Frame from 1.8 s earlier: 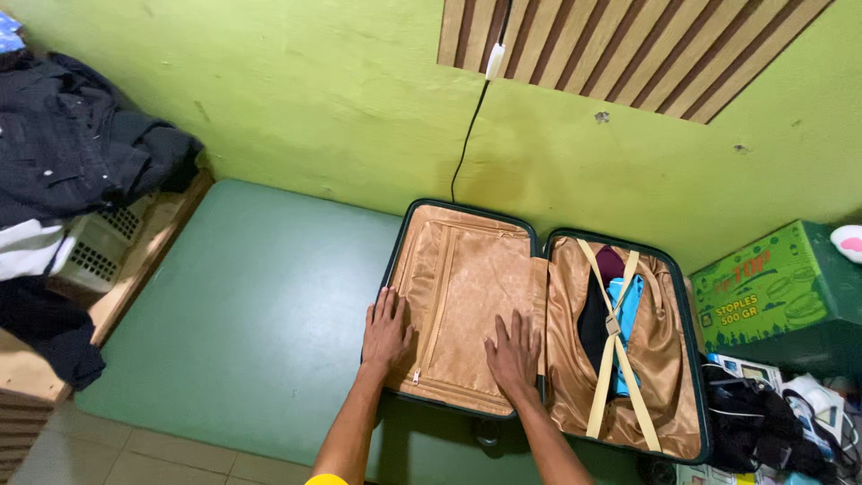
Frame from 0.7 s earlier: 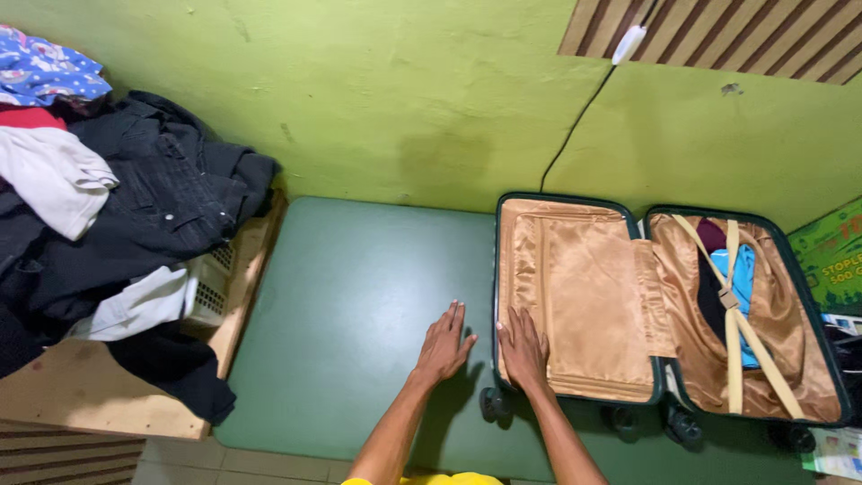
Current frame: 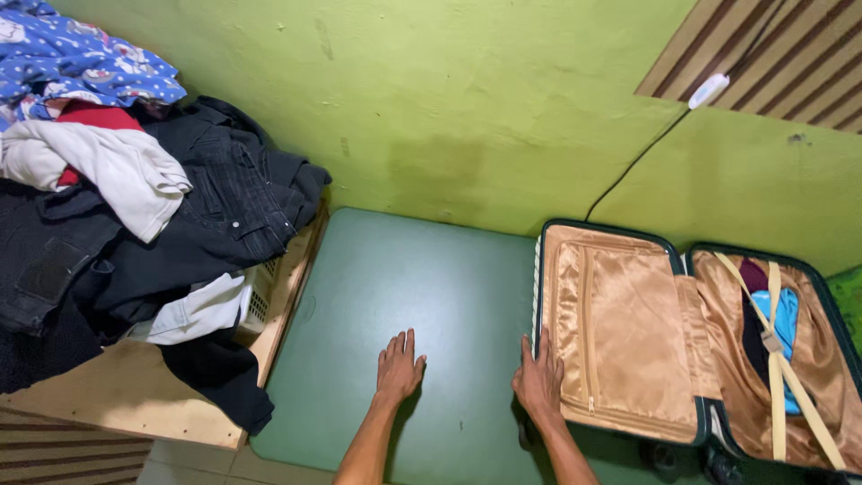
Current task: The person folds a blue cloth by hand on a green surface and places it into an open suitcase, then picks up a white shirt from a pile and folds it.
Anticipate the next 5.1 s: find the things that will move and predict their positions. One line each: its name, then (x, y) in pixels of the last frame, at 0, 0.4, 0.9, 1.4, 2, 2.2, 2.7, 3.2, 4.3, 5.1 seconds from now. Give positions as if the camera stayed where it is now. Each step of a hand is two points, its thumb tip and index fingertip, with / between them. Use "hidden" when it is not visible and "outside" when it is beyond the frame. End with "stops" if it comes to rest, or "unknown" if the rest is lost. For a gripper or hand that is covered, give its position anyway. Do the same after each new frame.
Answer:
white shirt: (119, 167) (119, 167) (119, 167) (119, 167) (119, 167) (119, 167) (110, 159) (124, 150) (209, 190) (240, 195)
left hand: (423, 357)/(408, 330) (418, 358)/(405, 330) (393, 356)/(386, 333) (344, 319)/(339, 290) (201, 243)/(187, 221) (200, 243)/(185, 220) (186, 234)/(176, 211) (95, 179)/(64, 154) (134, 170)/(110, 150) (141, 154)/(132, 137)
right hand: (523, 371)/(528, 336) (520, 375)/(520, 338) (449, 358)/(454, 326) (390, 325)/(408, 296) (273, 262)/(278, 227) (238, 253)/(237, 217) (141, 196)/(134, 169) (171, 133)/(171, 127) (219, 181)/(221, 161) (269, 195)/(276, 197)

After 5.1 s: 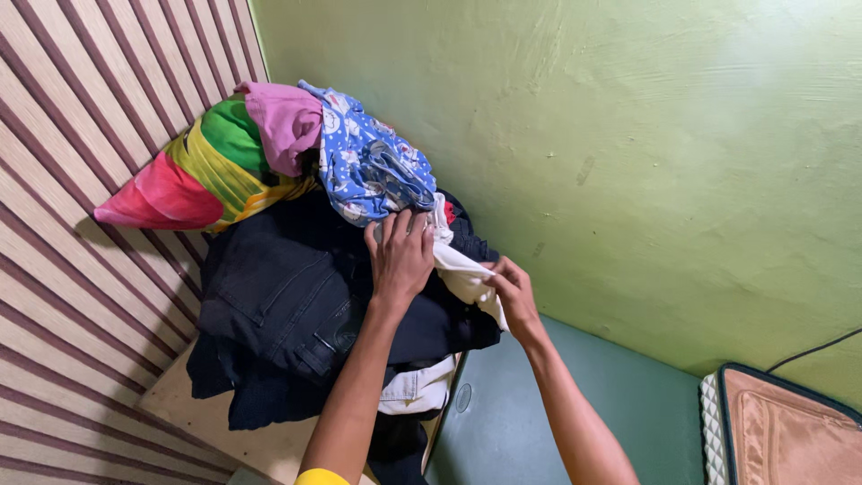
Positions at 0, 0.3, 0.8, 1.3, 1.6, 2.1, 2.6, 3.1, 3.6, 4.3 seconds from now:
white shirt: (462, 272) (484, 266) (535, 262) (567, 321) (575, 342) (575, 369) (603, 426) (586, 472) (583, 483) outside
left hand: (431, 231)/(425, 214) (426, 233)/(421, 217) (422, 242)/(419, 218) (437, 253)/(421, 221) (466, 283)/(449, 241) (548, 355)/(552, 319) (570, 399)/(571, 389) (549, 463)/(559, 450) (532, 452)/(533, 440) (536, 476)/(539, 466)
right hand: (489, 280)/(494, 282) (546, 278)/(544, 275) (630, 282)/(618, 267) (644, 300)/(632, 290) (619, 318)/(621, 321) (612, 358)/(612, 353) (630, 424)/(634, 426) outside outside outside

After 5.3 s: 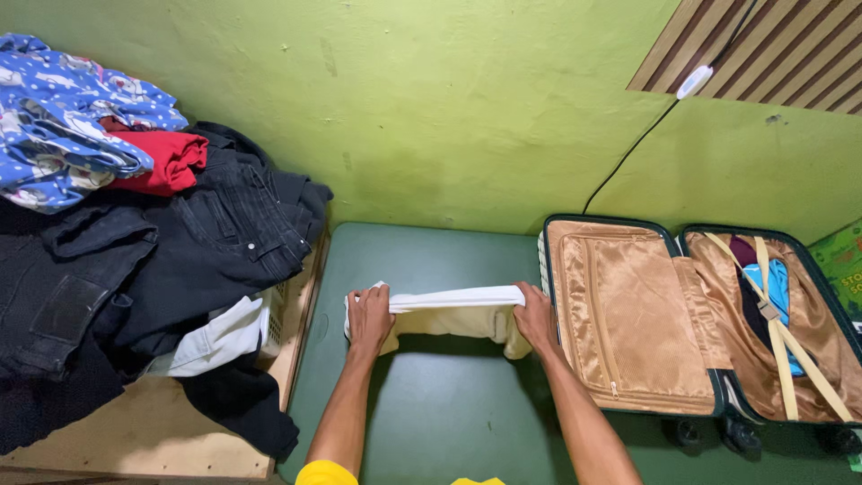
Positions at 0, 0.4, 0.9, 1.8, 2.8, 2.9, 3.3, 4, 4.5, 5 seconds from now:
white shirt: (447, 310) (438, 345) (449, 379) (451, 373) (448, 343) (449, 340) (447, 339) (438, 326) (442, 312) (437, 317)
left hand: (387, 305)/(387, 295) (412, 370)/(388, 366) (412, 355)/(407, 338) (412, 344)/(406, 334) (342, 292)/(335, 285) (337, 288)/(332, 278) (350, 273)/(338, 264) (373, 261)/(363, 242) (373, 238)/(364, 231) (392, 287)/(368, 254)
right hand: (522, 304)/(513, 285) (505, 375)/(501, 362) (500, 348)/(498, 344) (509, 322)/(511, 314) (592, 307)/(593, 303) (599, 306)/(599, 305) (569, 293)/(574, 285) (512, 293)/(526, 256) (510, 286)/(530, 249) (493, 314)/(502, 274)

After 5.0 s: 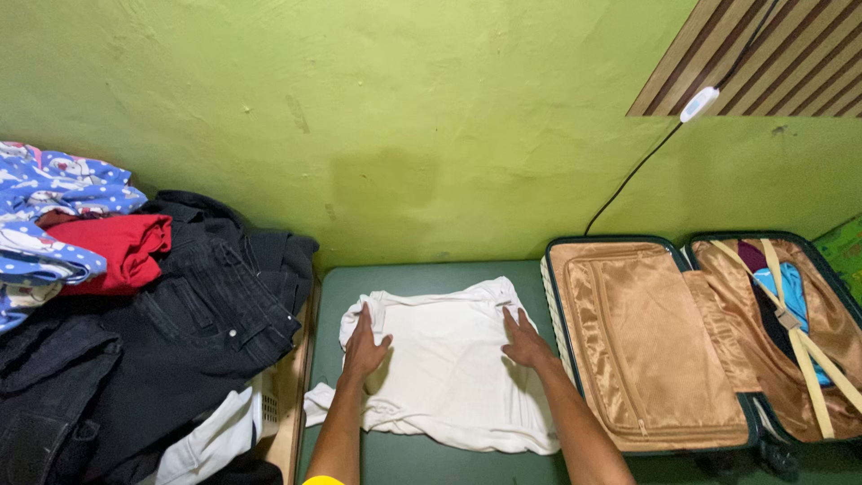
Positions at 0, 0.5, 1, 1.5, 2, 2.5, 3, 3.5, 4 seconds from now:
white shirt: (444, 364) (443, 361) (443, 363) (448, 374) (446, 377) (447, 383) (452, 396) stops
left hand: (391, 338)/(361, 304) (406, 394)/(397, 364) (404, 415)/(396, 402) (389, 451)/(396, 428) (380, 449)/(383, 435) (364, 475)/(368, 463) outside (377, 432)/(371, 421) (372, 397)/(365, 386)
right hand: (503, 351)/(506, 306) (494, 396)/(497, 359) (495, 423)/(498, 406) (530, 446)/(525, 438) (554, 452)/(542, 437) (560, 462)/(557, 455) (564, 473)/(561, 460) (555, 446)/(553, 437) (537, 403)/(529, 380)

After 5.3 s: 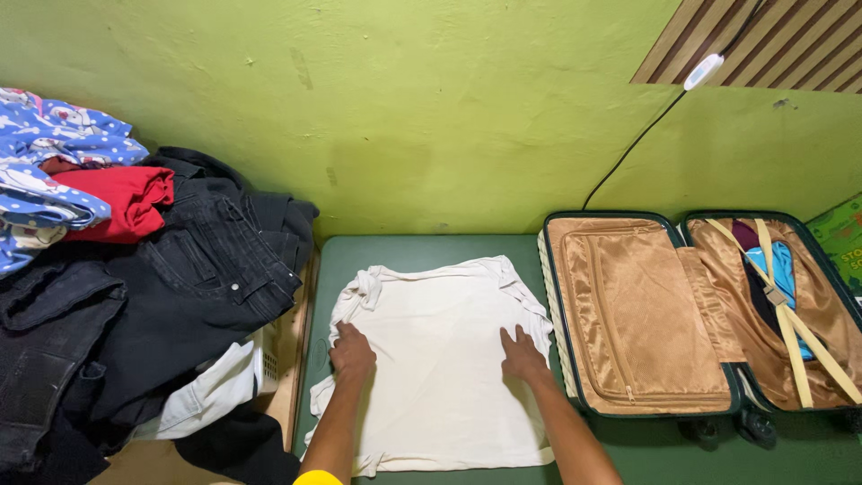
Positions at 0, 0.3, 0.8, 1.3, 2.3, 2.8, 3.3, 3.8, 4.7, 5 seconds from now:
white shirt: (436, 364) (433, 371) (429, 367) (433, 359) (431, 353) (430, 350) (437, 348) (441, 341) (433, 346) (433, 346)
left hand: (364, 352)/(343, 325) (355, 352)/(337, 344) (364, 335)/(365, 311) (346, 282)/(343, 272) (368, 313)/(363, 286) (364, 309)/(370, 283) (357, 280)/(357, 273) (363, 263)/(358, 256) (408, 338)/(388, 307) (406, 323)/(386, 289)
right hand: (509, 366)/(504, 329) (509, 355)/(504, 329) (497, 339)/(489, 313) (505, 291)/(524, 271) (495, 325)/(489, 296) (499, 318)/(495, 294) (517, 287)/(516, 283) (519, 268)/(520, 266) (471, 347)/(486, 312) (476, 334)/(490, 298)

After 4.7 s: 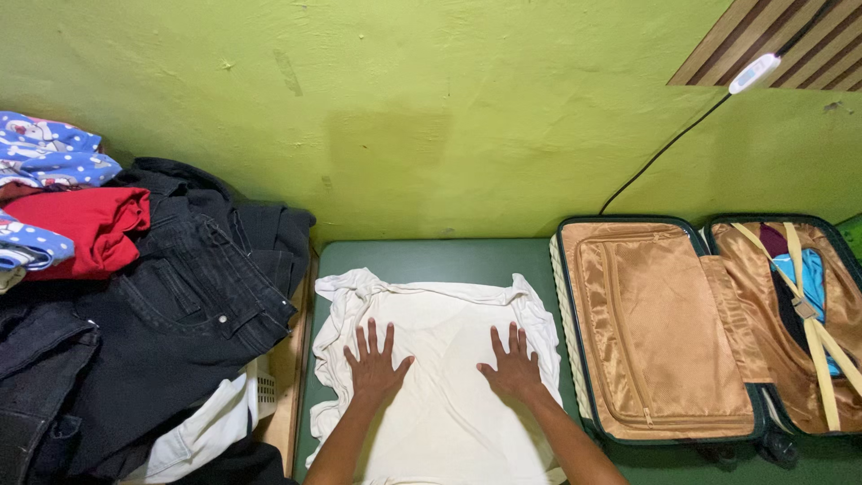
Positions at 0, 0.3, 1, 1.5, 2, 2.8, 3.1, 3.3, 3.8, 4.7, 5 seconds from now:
white shirt: (439, 377) (439, 377) (439, 377) (439, 377) (443, 391) (446, 373) (446, 366) (445, 359) (443, 349) stops
left hand: (412, 357)/(389, 323) (410, 341)/(388, 303) (406, 349)/(392, 325) (411, 416)/(399, 386) outside/(388, 448) (364, 418)/(361, 411) (349, 413)/(354, 401) (342, 392)/(346, 378) (356, 363)/(352, 356) (380, 415)/(376, 398) (363, 437)/(369, 400)
right hand: (479, 366)/(495, 327) (484, 351)/(500, 311) (484, 350)/(493, 324) (494, 410)/(497, 397) (509, 479)/(515, 457) (541, 448)/(536, 431) (547, 435)/(542, 420) (553, 407)/(555, 396) (553, 370)/(556, 367) (532, 403)/(533, 392) (536, 421)/(531, 390)

